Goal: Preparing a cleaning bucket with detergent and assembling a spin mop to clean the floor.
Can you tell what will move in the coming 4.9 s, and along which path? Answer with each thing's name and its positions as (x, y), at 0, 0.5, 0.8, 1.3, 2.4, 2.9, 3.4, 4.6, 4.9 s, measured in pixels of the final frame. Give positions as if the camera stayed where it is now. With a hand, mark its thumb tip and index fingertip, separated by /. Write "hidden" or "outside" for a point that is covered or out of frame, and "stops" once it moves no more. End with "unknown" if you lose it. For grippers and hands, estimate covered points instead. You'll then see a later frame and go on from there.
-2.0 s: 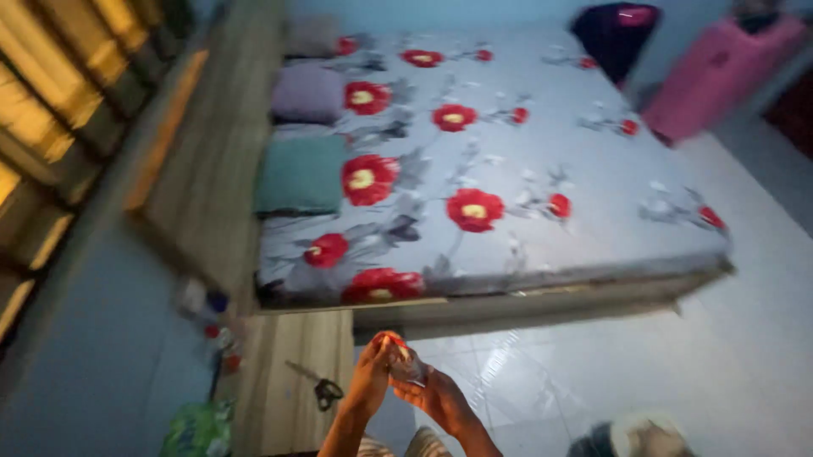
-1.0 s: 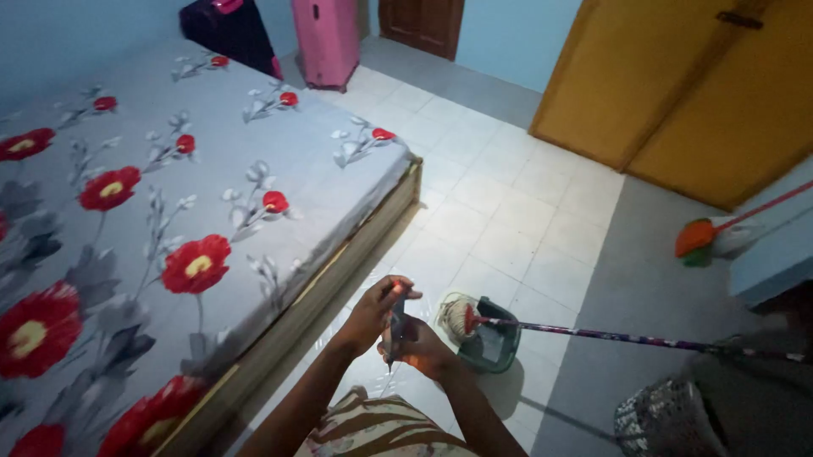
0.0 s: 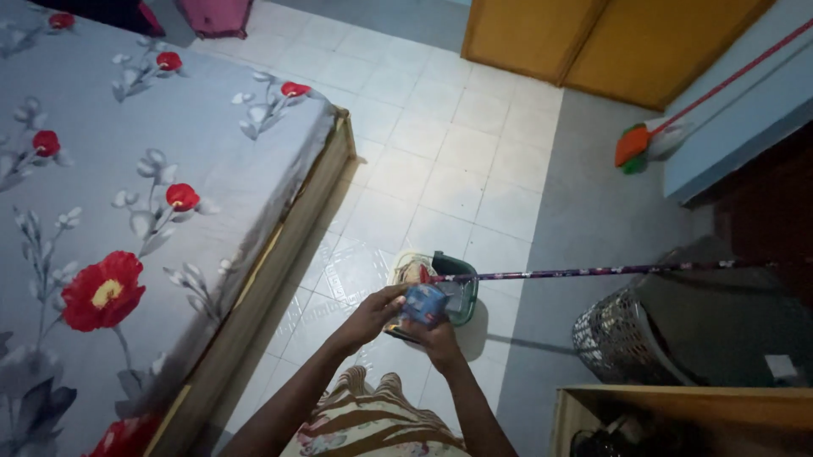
small blue and white detergent sachet: (422, 307) (460, 338) (446, 336) (442, 329) (444, 338) (445, 336) (444, 335) (452, 288) (454, 285)
left hand: (403, 297)/(414, 290) (400, 331)/(406, 326) (405, 351)/(409, 346) (398, 350)/(402, 349) (397, 369)/(401, 372) (399, 370)/(403, 371) (398, 376)/(401, 376) (395, 363)/(399, 366) (387, 357)/(392, 357)
right hand: (408, 323)/(415, 303) (450, 339)/(454, 339) (437, 335)/(441, 337) (433, 328)/(437, 329) (436, 335)/(440, 336) (438, 334)/(443, 336) (437, 336)/(445, 338) (451, 289)/(457, 286) (461, 288)/(466, 285)

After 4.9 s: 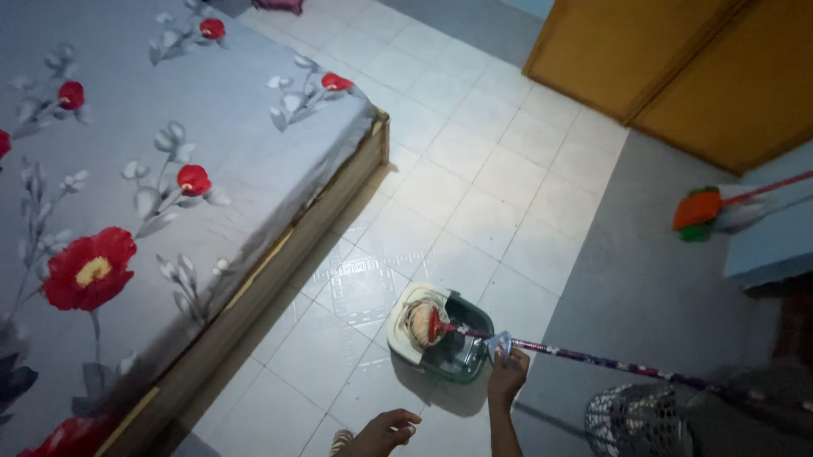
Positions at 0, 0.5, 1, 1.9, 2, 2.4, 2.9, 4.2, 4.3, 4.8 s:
small blue and white detergent sachet: (499, 347) (510, 335) (408, 361) outside outside outside outside outside outside outside
left hand: (415, 426)/(418, 424) (420, 395)/(426, 381) (391, 378)/(386, 344) outside outside outside outside outside outside outside
right hand: (507, 353)/(513, 349) (508, 334)/(519, 331) (410, 361)/(418, 350) outside outside outside outside outside outside outside

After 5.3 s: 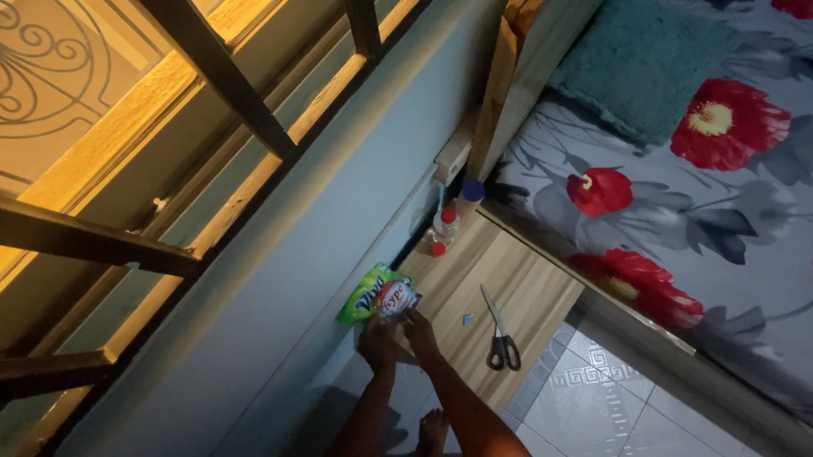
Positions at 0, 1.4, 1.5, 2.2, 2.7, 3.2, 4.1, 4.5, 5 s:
small blue and white detergent sachet: (396, 300) (373, 292) stops
left hand: (383, 318)/(381, 316) (360, 332)/(354, 326) (370, 342)/(364, 333) (436, 366)/(440, 355) outside outside outside outside unknown
right hand: (406, 323)/(399, 308) (415, 325)/(417, 307) (427, 330)/(430, 314) (542, 418)/(534, 399) outside outside outside outside outside

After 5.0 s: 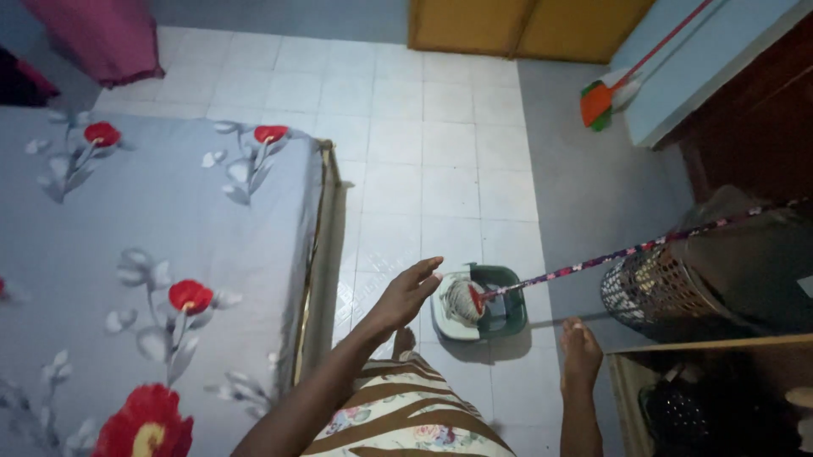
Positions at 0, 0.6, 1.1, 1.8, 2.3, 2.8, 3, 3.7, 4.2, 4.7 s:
left hand: (439, 274)/(437, 259) (489, 151)/(489, 149) (534, 84)/(538, 91) (596, 66)/(603, 78) (666, 61)/(671, 76) (716, 80)/(722, 98) (719, 76)/(723, 95) outside outside outside
right hand: (578, 323)/(576, 319) (587, 229)/(586, 230) (600, 221)/(601, 227) (605, 216)/(606, 226) (629, 217)/(629, 225) (643, 206)/(641, 219) (629, 196)/(625, 211) (649, 193)/(644, 206) (732, 237)/(724, 252) outside

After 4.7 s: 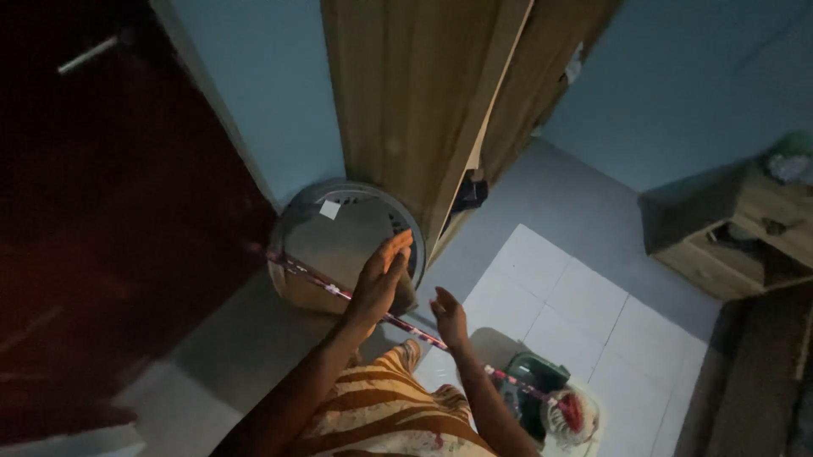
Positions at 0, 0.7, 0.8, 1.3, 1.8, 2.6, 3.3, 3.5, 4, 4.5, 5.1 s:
mop with purple floral handle: (413, 330) (400, 317) (398, 320) (504, 297) (635, 382) (712, 416) (568, 427) (534, 429) (506, 433) (573, 418) (521, 428)
left hand: (402, 251)/(407, 233) (327, 228)/(346, 219) (315, 228)/(339, 218) (393, 312)/(427, 315) (681, 403)/(720, 369) outside outside outside/(615, 454) outside/(554, 455) outside outside/(557, 437)
right hand: (435, 298)/(440, 285) (330, 275)/(337, 265) (330, 282)/(334, 275) (467, 272)/(475, 265) (583, 385)/(592, 377) (724, 393)/(679, 424) (554, 407)/(557, 404) (531, 402)/(556, 398) (510, 404)/(523, 407) (561, 393)/(553, 394) (548, 409)/(579, 415)

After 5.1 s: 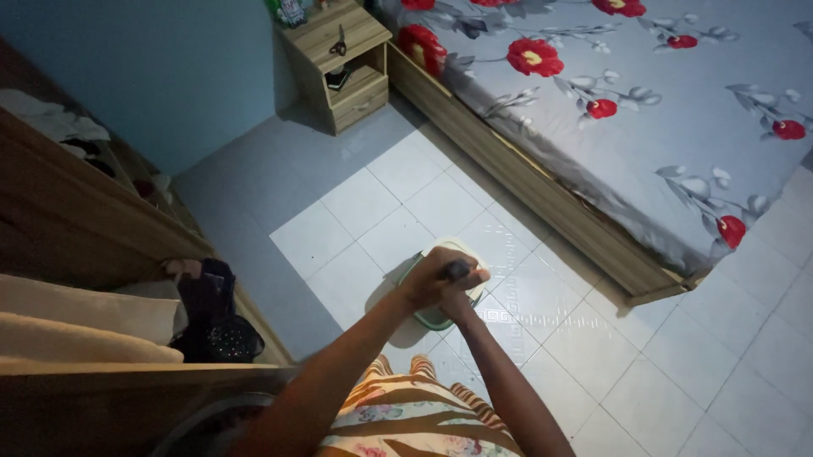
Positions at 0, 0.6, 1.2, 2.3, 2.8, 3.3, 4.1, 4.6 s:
mop with purple floral handle: (447, 287) (447, 260) (460, 242) (472, 212) (484, 218) (477, 224) (475, 238) (458, 279)
left hand: (485, 274)/(454, 284) (458, 259)/(446, 196) (444, 197)/(456, 164) (456, 137)/(457, 80) (465, 144)/(474, 90) (475, 141)/(482, 85) (475, 177)/(476, 112) (484, 253)/(484, 265)
right hand: (435, 274)/(444, 249) (475, 251)/(469, 209) (475, 237)/(490, 174) (513, 181)/(527, 114) (535, 173)/(546, 102) (517, 197)/(545, 109) (490, 223)/(484, 186) (437, 292)/(435, 280)

